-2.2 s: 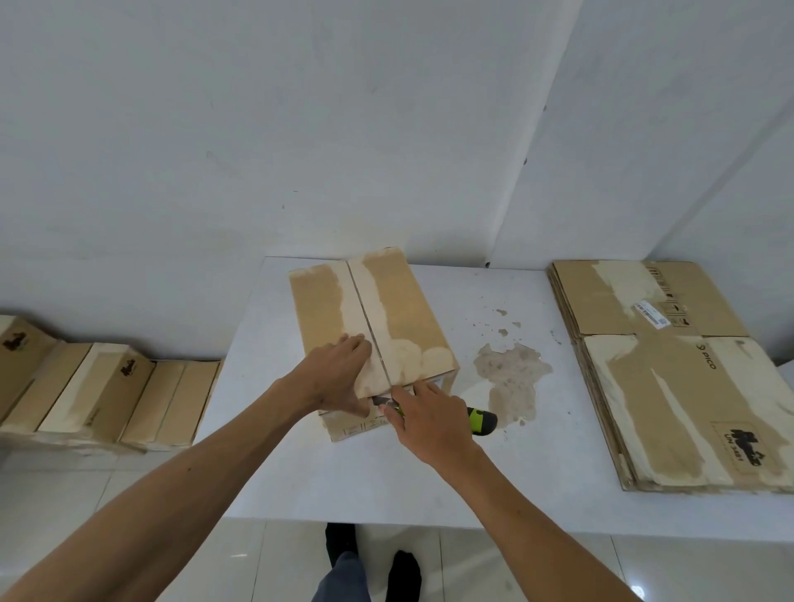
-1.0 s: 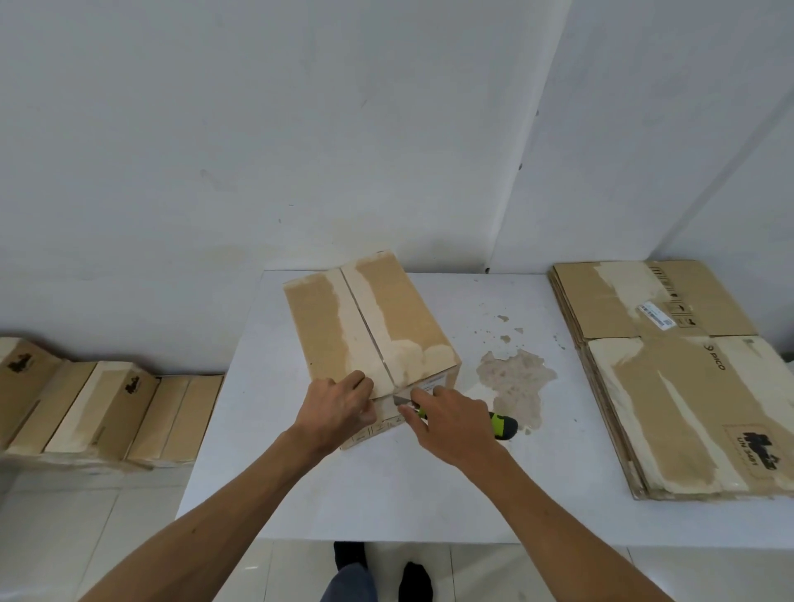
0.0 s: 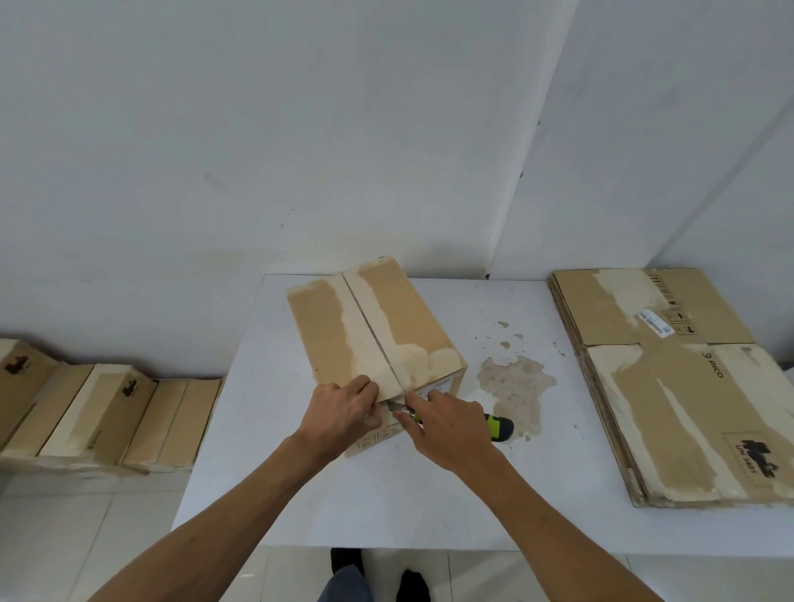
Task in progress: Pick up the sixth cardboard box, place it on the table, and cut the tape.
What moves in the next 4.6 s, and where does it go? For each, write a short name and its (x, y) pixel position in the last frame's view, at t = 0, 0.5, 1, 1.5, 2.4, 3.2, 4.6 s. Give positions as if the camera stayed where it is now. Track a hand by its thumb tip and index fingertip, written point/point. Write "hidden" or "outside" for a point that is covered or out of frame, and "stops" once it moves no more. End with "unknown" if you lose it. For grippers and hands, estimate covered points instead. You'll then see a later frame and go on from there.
PICO cardboard box with white label: (375, 343) (365, 355) (364, 357) (372, 354) (353, 361) (350, 354) (328, 353)
green and black utility knife: (471, 422) (433, 392) (442, 349) (443, 338) (449, 301) (415, 273) (422, 283)
left hand: (370, 396)/(360, 404) (356, 425)/(347, 417) (379, 348)/(306, 317) (367, 332)/(309, 284) (363, 303)/(334, 287) (367, 320)/(329, 275) (358, 326)/(345, 264)
right hand: (400, 407)/(411, 399) (410, 383)/(431, 405) (385, 334)/(419, 343) (393, 357)/(420, 321) (389, 306)/(421, 302) (376, 290)/(395, 281) (390, 300)/(413, 291)

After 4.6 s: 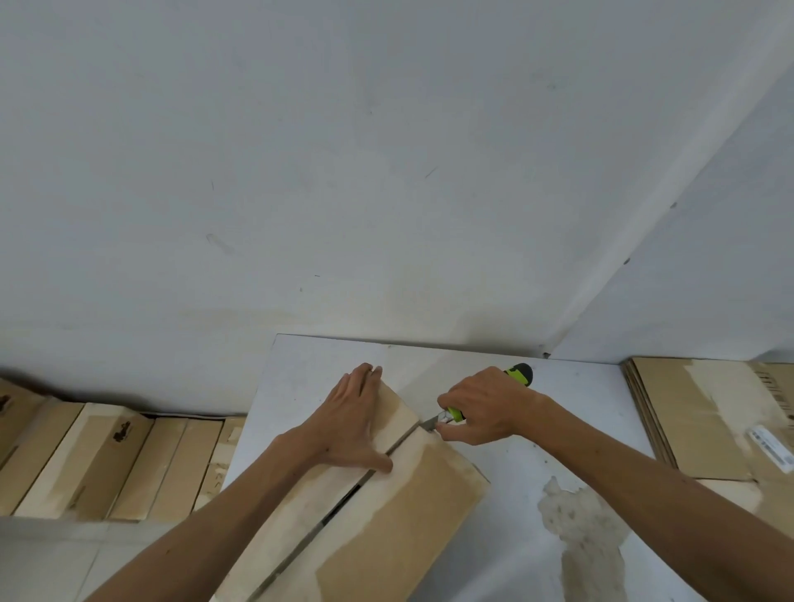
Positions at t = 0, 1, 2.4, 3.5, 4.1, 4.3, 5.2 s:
PICO cardboard box with white label: (354, 503) (374, 477) (403, 436) (404, 428) (395, 487) (392, 492) (370, 512)
green and black utility knife: (481, 401) (452, 402) (475, 531) (506, 529) (518, 474) (510, 488) (549, 517)
left hand: (395, 462)/(379, 362) (387, 384)/(347, 344) (449, 460)/(444, 467) (450, 447)/(444, 444) (374, 510)/(366, 476) (422, 494)/(386, 482) (464, 523)/(462, 494)
right hand: (438, 421)/(469, 410) (424, 403)/(464, 386) (457, 510)/(481, 513) (491, 510)/(513, 516) (493, 473)/(526, 445) (477, 490)/(510, 489) (496, 489)/(505, 502)

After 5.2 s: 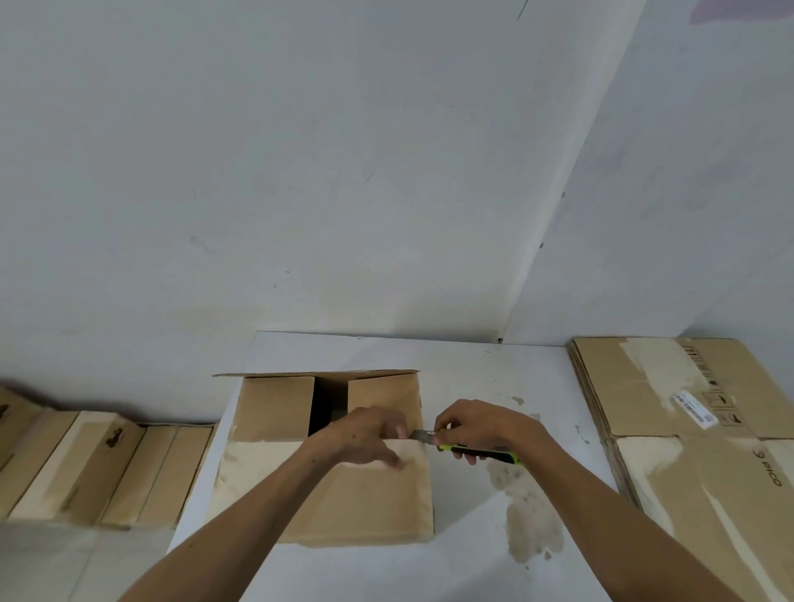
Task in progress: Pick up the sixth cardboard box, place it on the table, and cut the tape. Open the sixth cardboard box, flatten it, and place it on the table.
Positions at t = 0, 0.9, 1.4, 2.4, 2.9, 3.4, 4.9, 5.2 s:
PICO cardboard box with white label: (325, 457) (338, 427) (336, 431) (323, 421) (291, 426) (276, 421) (268, 392) (285, 403)
green and black utility knife: (471, 449) (491, 522) (447, 532) stops
left hand: (405, 462)/(405, 442) (406, 370)/(403, 359) (406, 466)/(392, 458) (352, 479)/(308, 457) (315, 468)/(284, 472) (319, 376)/(309, 342) (294, 371)/(276, 312) (309, 426)/(303, 327)
right hand: (435, 436)/(443, 448) (480, 495)/(478, 499) (476, 423)/(466, 437) (417, 368)/(415, 373) (425, 329)/(413, 333) (238, 302)/(254, 318) (292, 388)/(298, 410) (299, 408)/(302, 409)

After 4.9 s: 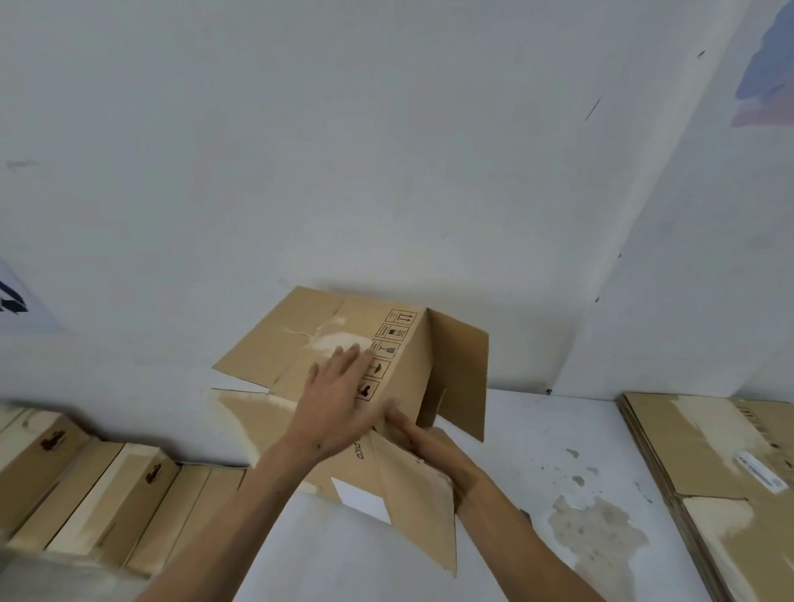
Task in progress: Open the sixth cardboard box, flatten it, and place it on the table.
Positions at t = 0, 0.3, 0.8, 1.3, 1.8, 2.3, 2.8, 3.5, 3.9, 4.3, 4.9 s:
PICO cardboard box with white label: (366, 416) (378, 428) (371, 422) (360, 423) (370, 419) (355, 421) (388, 384) (418, 384) (424, 353) (487, 342) (761, 456)
left hand: (398, 396)/(374, 344) (406, 450)/(395, 360) (402, 430)/(401, 372) (372, 410)/(383, 381) (392, 423)/(393, 389) (417, 460)/(392, 391) (450, 444)/(411, 360) (360, 334)/(340, 325) (399, 293)/(377, 287) (427, 260)/(411, 274) (654, 393)/(642, 399)
right hand: (390, 413)/(383, 438) (393, 433)/(385, 438) (466, 370)/(438, 381) (429, 522)/(426, 528) (516, 317)/(483, 337) (391, 326)/(421, 330) (422, 275)/(428, 261) (529, 299)/(534, 291) (551, 363)/(599, 382) (598, 367)/(579, 363) outside

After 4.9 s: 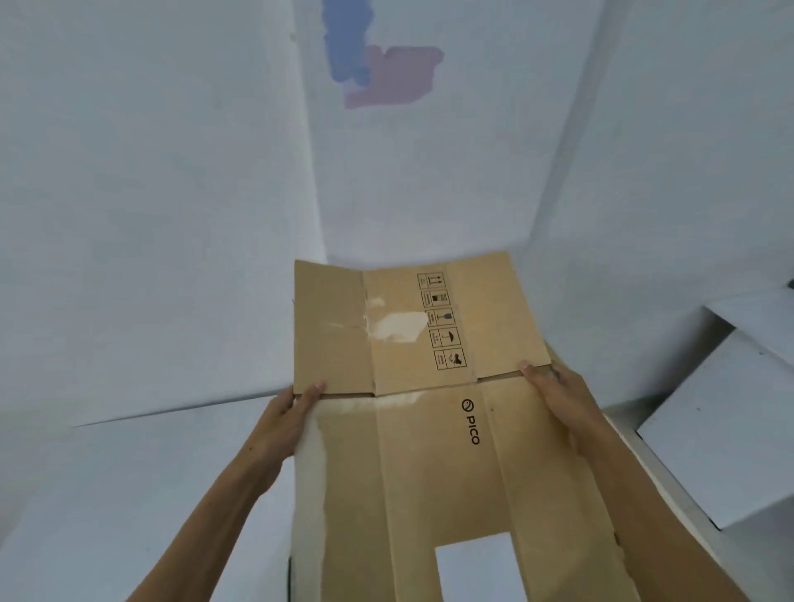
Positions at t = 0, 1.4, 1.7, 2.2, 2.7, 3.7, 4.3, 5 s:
PICO cardboard box with white label: (428, 410) (561, 410) (566, 404) (573, 416) (569, 421) (559, 405) (543, 386) (564, 406)
left hand: (322, 379)/(331, 384) (453, 439)/(441, 444) (527, 459)/(498, 424) (525, 468)/(498, 439) (552, 519)/(526, 476) (524, 414)/(489, 378) (513, 404)/(478, 371) (503, 403)/(485, 374)
right hand: (522, 360)/(520, 362) (582, 407)/(601, 412) (563, 432)/(589, 409) (560, 485)/(567, 449) (575, 513)/(579, 472) (524, 400)/(519, 378) (500, 382)/(497, 353) (542, 476)/(547, 414)

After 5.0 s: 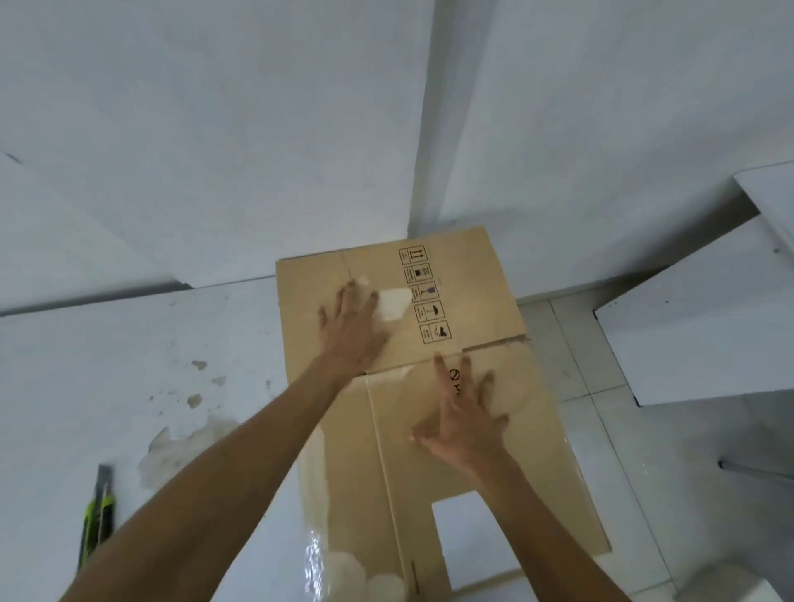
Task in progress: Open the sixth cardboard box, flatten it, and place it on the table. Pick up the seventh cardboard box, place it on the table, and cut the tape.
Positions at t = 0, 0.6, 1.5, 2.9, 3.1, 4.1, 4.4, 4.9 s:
PICO cardboard box with white label: (422, 391) (419, 404) (358, 373) stops
left hand: (390, 332)/(375, 288) (383, 524)/(378, 444) outside outside outside outside outside outside
right hand: (411, 435)/(440, 354) (417, 495)/(447, 414) outside outside (9, 477)/(51, 448) outside outside outside

